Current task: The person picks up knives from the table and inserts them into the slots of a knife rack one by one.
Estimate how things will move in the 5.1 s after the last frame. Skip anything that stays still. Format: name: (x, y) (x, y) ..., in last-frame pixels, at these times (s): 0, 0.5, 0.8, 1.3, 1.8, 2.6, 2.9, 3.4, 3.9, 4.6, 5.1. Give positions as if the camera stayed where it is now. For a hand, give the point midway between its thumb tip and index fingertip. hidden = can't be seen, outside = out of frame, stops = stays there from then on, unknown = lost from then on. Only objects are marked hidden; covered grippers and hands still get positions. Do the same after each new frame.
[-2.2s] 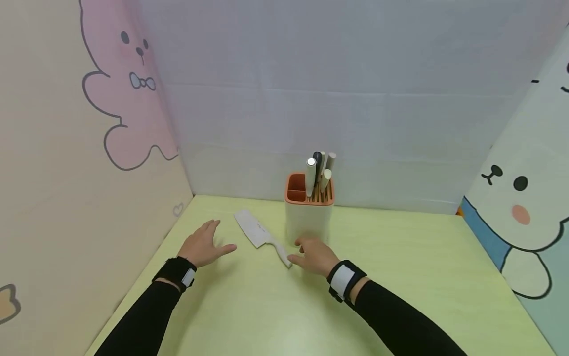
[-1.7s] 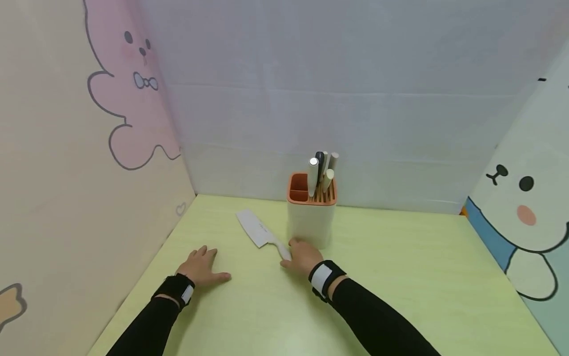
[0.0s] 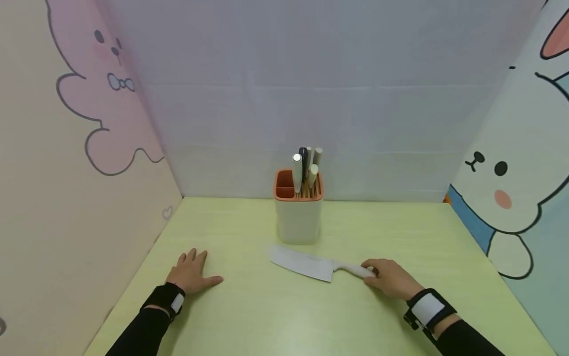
white cleaver knife: (321, 267) (354, 267) (357, 266) (356, 265) (356, 265) (361, 254) stops
left hand: (212, 264) (213, 265) (213, 265) (213, 265) (213, 265) (213, 265) (213, 265) (228, 236) (277, 199) (293, 198) (292, 199)
right hand: (361, 274) (392, 268) (392, 267) (390, 267) (390, 266) (393, 244) (395, 242) (394, 244) (394, 243) (393, 242) (392, 238)

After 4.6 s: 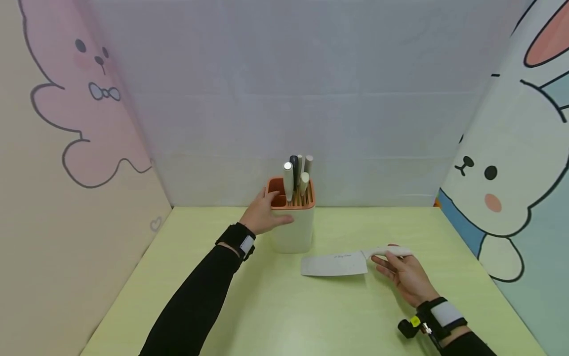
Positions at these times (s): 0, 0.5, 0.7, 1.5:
white cleaver knife: (355, 262) (355, 260) (358, 256) (381, 208)
right hand: (386, 248) (386, 245) (389, 239) (409, 187)

